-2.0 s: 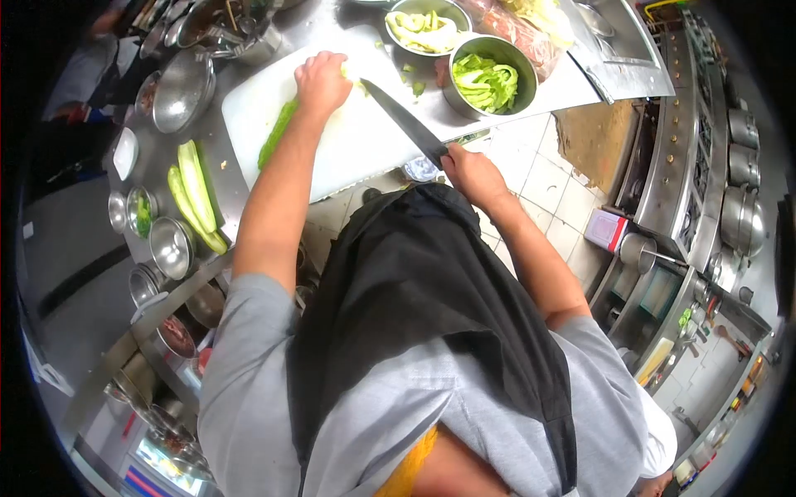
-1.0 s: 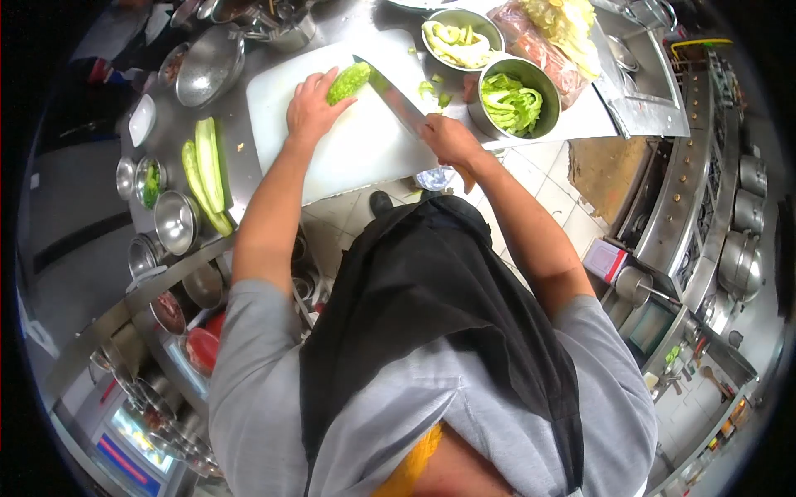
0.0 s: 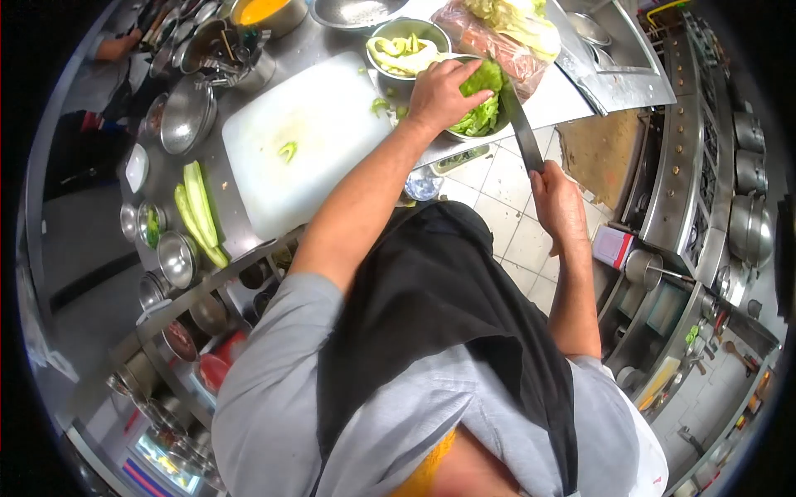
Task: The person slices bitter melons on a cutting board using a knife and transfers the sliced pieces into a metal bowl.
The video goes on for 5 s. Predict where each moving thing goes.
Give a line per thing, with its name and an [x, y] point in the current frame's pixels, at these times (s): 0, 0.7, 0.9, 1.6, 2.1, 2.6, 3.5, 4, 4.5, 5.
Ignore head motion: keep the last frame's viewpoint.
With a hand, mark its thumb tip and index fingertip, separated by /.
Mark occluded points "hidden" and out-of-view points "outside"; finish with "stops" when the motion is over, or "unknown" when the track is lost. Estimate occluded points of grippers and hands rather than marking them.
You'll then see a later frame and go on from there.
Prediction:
large knife with orange handle: [529, 149] [449, 158] [429, 157] [407, 161] [385, 168] [392, 159] [315, 172] [329, 174] [343, 176] [348, 175]
thick bitter melon half: [199, 203] [199, 203] [199, 203] [199, 203] [198, 195] [237, 172] [302, 136] stops
small bitter melon end piece: [287, 152] [303, 138] [390, 94] hidden hidden hidden hidden hidden hidden hidden
left hand: [485, 87]/[478, 60] [304, 131]/[304, 125] [384, 87]/[383, 78] [224, 187]/[215, 184] [211, 213]/[205, 210] [231, 186]/[233, 181] [277, 176]/[273, 173] [282, 174]/[276, 170] [284, 171]/[278, 167] [287, 170]/[279, 165]
right hand: [534, 172]/[542, 177] [477, 183]/[484, 180] [446, 174]/[453, 172] [438, 189]/[450, 188] [405, 189]/[418, 190] [415, 184]/[418, 186] [333, 180]/[344, 179] [352, 187]/[365, 188] [365, 187]/[379, 191] [368, 185]/[382, 189]

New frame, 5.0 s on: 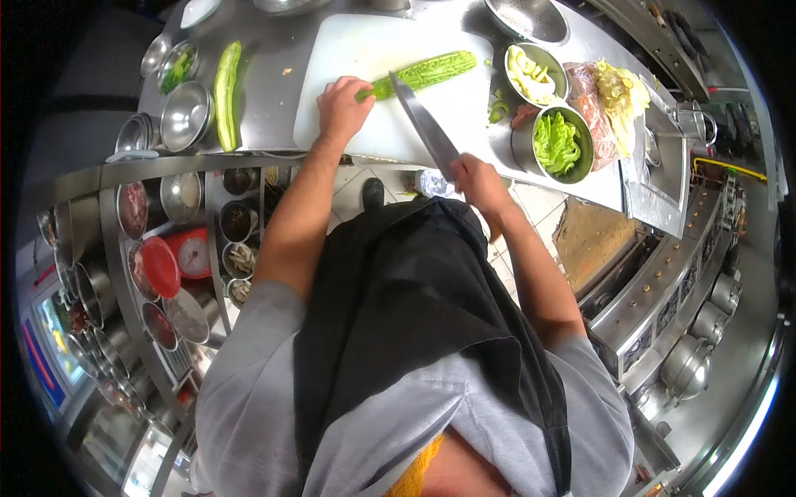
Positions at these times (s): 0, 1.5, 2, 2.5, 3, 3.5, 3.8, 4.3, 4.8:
large knife with orange handle: [435, 139] [447, 154] [447, 125] [451, 115] [448, 112] [444, 144] [477, 145] [439, 107] [437, 154]
thick bitter melon half: [415, 76] [422, 75] [422, 85] [436, 73] [435, 68] [433, 68] [435, 67] [415, 79] [415, 79]
left hand: [372, 96]/[370, 87] [391, 92]/[386, 80] [398, 94]/[392, 80] [409, 88]/[409, 63] [411, 76]/[409, 61] [408, 73]/[406, 57] [428, 75]/[429, 54] [399, 87]/[399, 72] [399, 84]/[397, 70]
right hand: [450, 159]/[456, 170] [465, 170]/[470, 177] [463, 145]/[464, 157] [464, 131]/[466, 139] [459, 126]/[460, 135] [458, 157]/[460, 165] [487, 168]/[490, 180] [450, 124]/[452, 133] [457, 174]/[460, 180]

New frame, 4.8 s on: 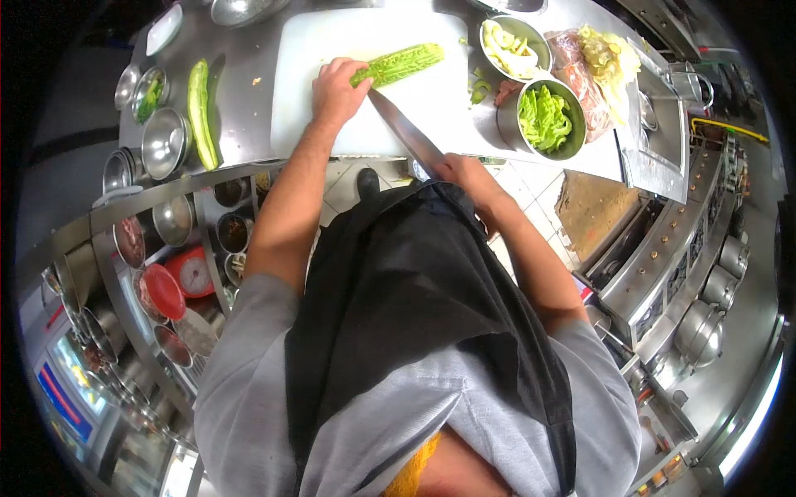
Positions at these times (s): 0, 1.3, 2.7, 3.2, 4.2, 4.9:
large knife with orange handle: [418, 144] [426, 112] [440, 107] [475, 133] [456, 140] [459, 137]
thick bitter melon half: [383, 71] [383, 70] [385, 70] [379, 70] [366, 79] [365, 81]
left hand: [369, 77]/[365, 64] [382, 78]/[375, 64] [397, 72]/[394, 56] [413, 70]/[414, 47] [389, 77]/[388, 62] [395, 76]/[392, 60]
right hand: [440, 163]/[445, 169] [437, 130]/[442, 140] [454, 125]/[457, 138] [488, 156]/[490, 172] [471, 166]/[473, 177] [473, 163]/[477, 176]

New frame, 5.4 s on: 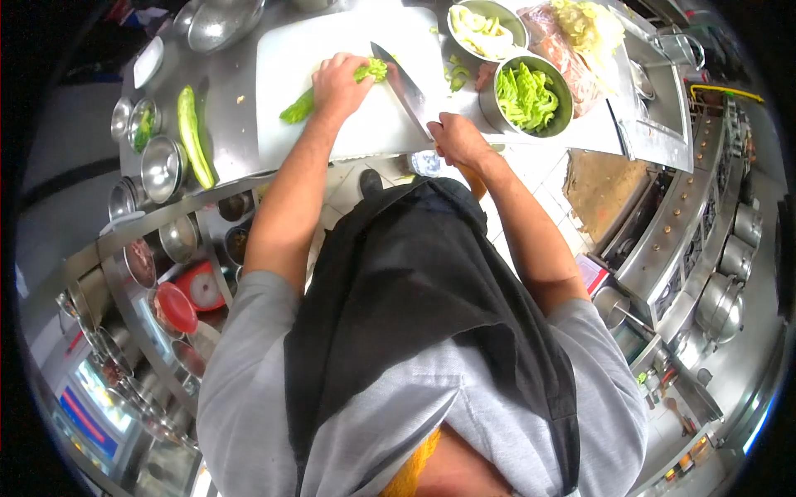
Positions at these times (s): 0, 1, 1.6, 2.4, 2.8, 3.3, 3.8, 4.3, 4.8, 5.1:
large knife with orange handle: [418, 109] [441, 113] [436, 133] [429, 106] [446, 100] [437, 105] [433, 106] [447, 128] [466, 148] [454, 128]
pale bitter melon slice: hidden hidden hidden hidden hidden hidden [392, 64] [390, 60] [458, 36] hidden
left hand: [370, 75]/[367, 61] [381, 73]/[374, 56] [378, 70]/[374, 54] [380, 68]/[379, 49] [384, 70]/[379, 49] [387, 68]/[384, 52] [386, 67]/[384, 52] [374, 55]/[377, 42] [452, 35]/[450, 25] [375, 39]/[369, 24]
right hand: [432, 120]/[439, 134] [457, 133]/[461, 145] [454, 148]/[457, 159] [443, 120]/[448, 135] [459, 115]/[461, 128] [451, 121]/[453, 135] [439, 117]/[445, 130] [463, 147]/[470, 155] [479, 176]/[484, 182] [464, 148]/[468, 154]

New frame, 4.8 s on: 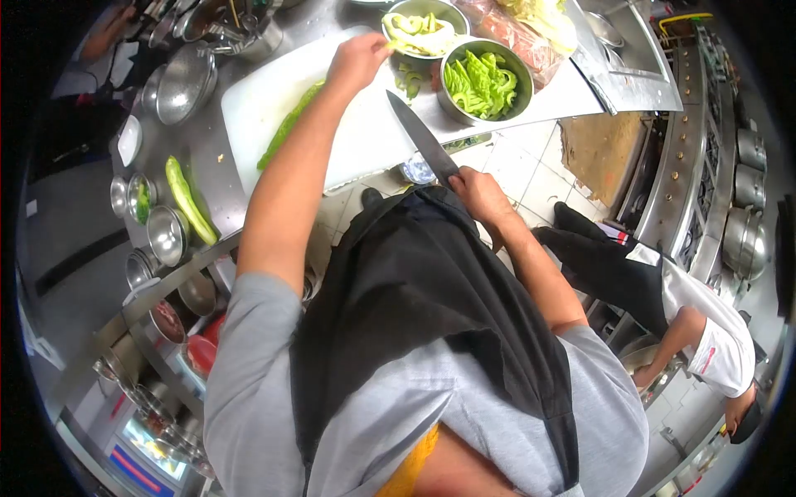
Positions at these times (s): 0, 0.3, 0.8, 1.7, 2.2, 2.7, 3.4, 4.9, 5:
large knife with orange handle: [433, 152] [415, 135] [373, 122] [542, 217] [559, 202] [553, 151] [432, 148] [325, 173] [334, 181]
thick bitter melon half: [291, 121] [291, 121] [312, 100] [512, 94] [486, 96] [486, 96] [486, 96] hidden hidden
long curved bitter melon half: [185, 201] [185, 201] [185, 201] [185, 201] [185, 201] [185, 201] [189, 192] [307, 104] [307, 104]
small bitter melon scrap: hidden hidden hidden [350, 98] [346, 97] [394, 51] hidden hidden hidden
left hand: [387, 46]/[383, 37] [318, 74]/[308, 61] [325, 107]/[307, 81] [518, 97]/[518, 72] [346, 101]/[338, 82] [397, 56]/[383, 34] [200, 198]/[197, 193] [271, 147]/[269, 146] [270, 147]/[268, 145]
right hand: [452, 176]/[460, 180] [430, 153]/[437, 157] [386, 130]/[393, 134] [554, 234]/[549, 244] [566, 223]/[563, 233] [550, 180]/[545, 186] [444, 182]/[449, 188] [345, 180]/[353, 178] [358, 188]/[366, 186]

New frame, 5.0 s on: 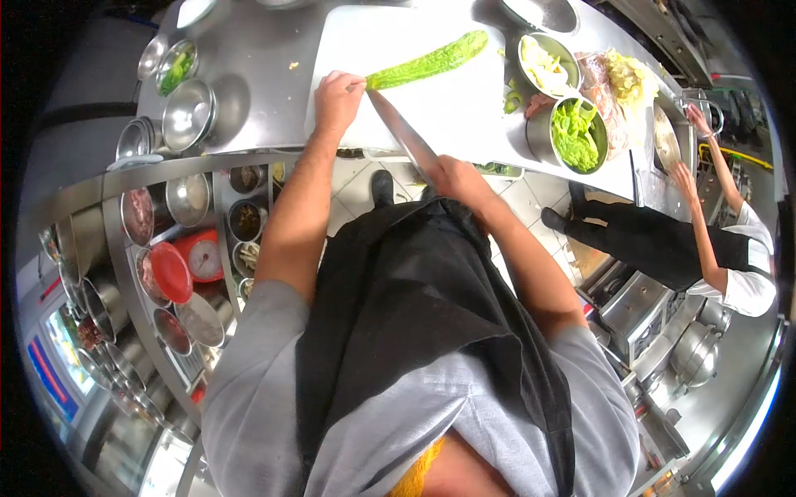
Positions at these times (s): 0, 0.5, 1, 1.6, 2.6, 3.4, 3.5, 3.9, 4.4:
large knife with orange handle: [414, 148] [413, 119] [422, 115] [427, 108] [453, 112] [462, 134] [445, 124] [436, 137] [444, 109]
left hand: [363, 82]/[361, 78] [372, 83]/[371, 77] [379, 84]/[377, 76] [383, 82]/[382, 73] [398, 80]/[396, 68] [401, 83]/[401, 66] [392, 87]/[392, 72] [387, 85]/[388, 74] [400, 84]/[399, 73]
right hand: [437, 166]/[440, 168] [428, 136]/[433, 145] [438, 132]/[443, 145] [442, 125]/[446, 137] [465, 132]/[469, 145] [477, 156]/[479, 167] [461, 143]/[463, 152] [452, 153]/[456, 160] [459, 129]/[463, 139]

